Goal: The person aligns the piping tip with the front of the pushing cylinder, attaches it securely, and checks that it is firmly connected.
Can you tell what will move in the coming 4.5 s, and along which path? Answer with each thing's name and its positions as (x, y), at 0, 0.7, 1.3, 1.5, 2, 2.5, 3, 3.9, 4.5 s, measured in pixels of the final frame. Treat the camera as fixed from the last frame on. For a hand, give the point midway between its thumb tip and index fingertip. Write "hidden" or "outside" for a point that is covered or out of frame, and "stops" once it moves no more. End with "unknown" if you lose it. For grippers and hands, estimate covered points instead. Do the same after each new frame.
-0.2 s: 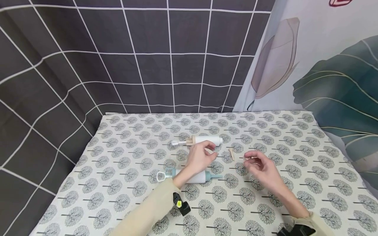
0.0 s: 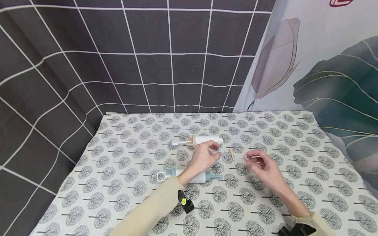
left hand: (223, 151) (230, 152) (234, 151) (235, 151) (235, 151) (235, 150) (237, 150) (237, 154) (234, 155)

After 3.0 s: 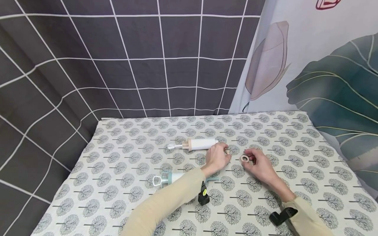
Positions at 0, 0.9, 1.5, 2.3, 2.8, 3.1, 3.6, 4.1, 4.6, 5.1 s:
beige coupler ring: (245, 159) (245, 159) (243, 160) (243, 159) (241, 159) (240, 159) (239, 159) (237, 159) (234, 159) (232, 160)
left hand: (233, 152) (233, 155) (229, 157) (227, 156) (225, 156) (224, 155) (223, 155) (222, 156) (222, 158) (224, 159)
right hand: (246, 159) (246, 160) (245, 161) (245, 161) (244, 161) (244, 161) (242, 161) (240, 162) (239, 162) (237, 162)

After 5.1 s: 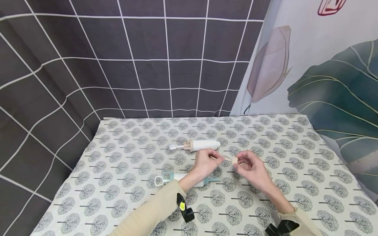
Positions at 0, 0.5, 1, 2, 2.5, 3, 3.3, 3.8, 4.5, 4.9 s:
slender beige piping tip: (227, 159) (229, 161) (233, 163) (237, 164) stops
left hand: (226, 160) (227, 162) (229, 164) (231, 165) (231, 166) (225, 162) (212, 151) (203, 142) stops

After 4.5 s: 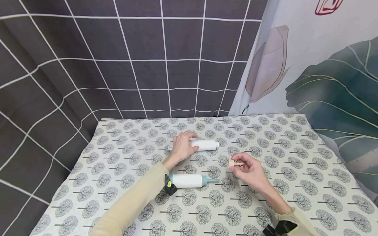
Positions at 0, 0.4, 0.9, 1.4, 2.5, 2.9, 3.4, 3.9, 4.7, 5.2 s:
white piping cylinder with beige collar: (200, 145) (200, 145) (200, 145) (200, 146) (198, 150) (198, 156) (201, 160) (202, 162) stops
left hand: (201, 142) (201, 143) (202, 145) (203, 147) (200, 151) (200, 157) (203, 161) (204, 163) stops

